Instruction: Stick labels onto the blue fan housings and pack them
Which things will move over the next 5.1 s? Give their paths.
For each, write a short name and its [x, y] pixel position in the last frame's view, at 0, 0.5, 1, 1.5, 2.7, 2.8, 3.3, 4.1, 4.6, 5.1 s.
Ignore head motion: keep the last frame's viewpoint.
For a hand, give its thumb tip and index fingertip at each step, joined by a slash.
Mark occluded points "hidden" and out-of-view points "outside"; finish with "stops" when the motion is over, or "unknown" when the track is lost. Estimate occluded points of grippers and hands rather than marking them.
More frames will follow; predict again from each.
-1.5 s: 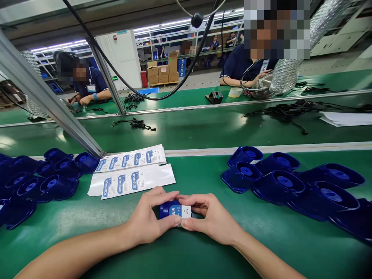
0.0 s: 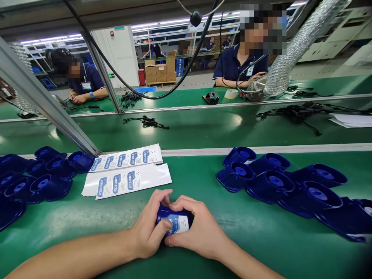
blue fan housing: [174, 221] [176, 231] [175, 227] [177, 238] [177, 231] [178, 232] [180, 239] [176, 242] [177, 212] [171, 213]
left hand: [168, 221]/[172, 192] [168, 244]/[176, 200] [169, 243]/[178, 203] [167, 245]/[178, 203] [170, 243]/[180, 202] [171, 248]/[182, 205] [176, 263]/[187, 217] [161, 261]/[175, 212] [159, 213]/[168, 182] [163, 211]/[169, 194]
right hand: [166, 246]/[169, 218] [173, 228]/[175, 218] [171, 246]/[172, 227] [169, 221]/[174, 227] [168, 256]/[169, 233] [167, 256]/[169, 233] [171, 240]/[170, 235] [188, 221]/[171, 210] [193, 212]/[172, 185] [182, 214]/[172, 186]

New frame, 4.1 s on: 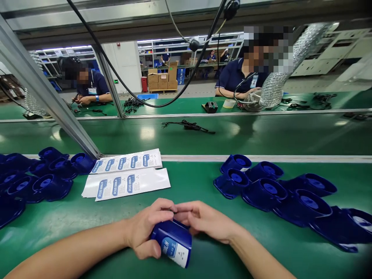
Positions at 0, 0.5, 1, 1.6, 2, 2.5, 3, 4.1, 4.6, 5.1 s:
blue fan housing: [173, 243] [175, 214] [169, 215] [166, 213] [166, 212] [166, 209] [166, 209] [167, 208] [166, 207] [165, 204]
left hand: [158, 261]/[173, 213] [158, 214]/[167, 185] [162, 212]/[168, 197] [167, 209]/[166, 196] [169, 213]/[167, 193] [164, 211]/[167, 186] [166, 210]/[165, 183] [173, 224]/[166, 191] [167, 222]/[164, 191] [171, 222]/[163, 190]
right hand: [185, 222]/[169, 213] [190, 214]/[171, 188] [179, 216]/[171, 189] [172, 212]/[170, 191] [172, 213]/[171, 192] [172, 210]/[171, 191] [171, 210]/[172, 192] [174, 226]/[168, 202] [175, 219]/[168, 205] [176, 220]/[169, 214]

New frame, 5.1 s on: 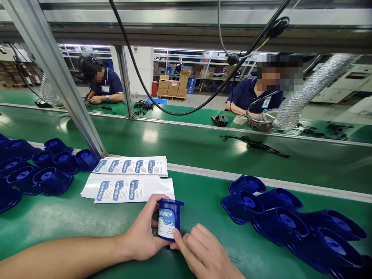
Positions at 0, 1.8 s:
left hand: [174, 242]/[168, 203] [166, 228]/[165, 191]

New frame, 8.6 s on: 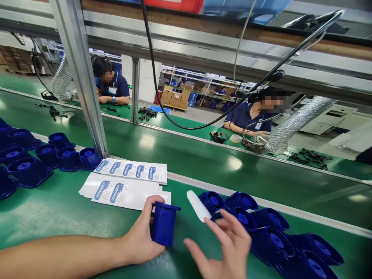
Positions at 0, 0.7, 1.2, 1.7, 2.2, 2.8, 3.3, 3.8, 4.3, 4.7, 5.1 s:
blue fan housing: [164, 224] [164, 227] [164, 226] [164, 226] [164, 226] [164, 227] [164, 227] [164, 227] [164, 228] [169, 237] [169, 236]
blue and white product label: [199, 206] [183, 242] [180, 243] [179, 244] [179, 244] [179, 243] [179, 243] [177, 239] [175, 235] [179, 244] [177, 244]
left hand: [165, 247]/[163, 204] [163, 251]/[168, 210] [167, 247]/[170, 209] [169, 245]/[171, 211] [168, 246]/[170, 210] [169, 245]/[171, 211] [167, 248]/[170, 211] [165, 249]/[169, 211] [169, 244]/[171, 210] [166, 252]/[175, 218] [166, 252]/[175, 218]
right hand: [191, 235]/[204, 220] [194, 231]/[194, 245] [189, 236]/[191, 245] stops

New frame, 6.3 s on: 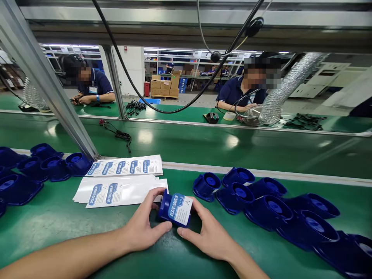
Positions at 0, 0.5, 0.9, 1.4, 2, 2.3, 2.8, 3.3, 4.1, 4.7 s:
blue fan housing: [174, 209] [170, 218] [171, 222] [167, 227] [167, 231] [168, 233] [167, 231] [167, 237] [169, 239] [169, 242]
blue and white product label: [180, 208] [176, 218] [176, 224] [172, 228] [173, 232] [173, 234] [173, 233] [173, 240] [170, 241] [171, 253]
left hand: [167, 225]/[163, 191] [166, 231]/[170, 196] [166, 235]/[173, 207] [168, 241]/[168, 214] [168, 245]/[173, 219] [171, 247]/[172, 223] [173, 246]/[170, 226] [173, 243]/[177, 215] [166, 213]/[171, 207] [163, 231]/[171, 215]
right hand: [181, 229]/[179, 198] [173, 238]/[173, 205] [170, 241]/[171, 205] [168, 241]/[168, 210] [170, 245]/[167, 214] [171, 248]/[168, 216] [172, 249]/[169, 219] [174, 246]/[171, 227] [164, 256]/[163, 222] [164, 253]/[173, 238]

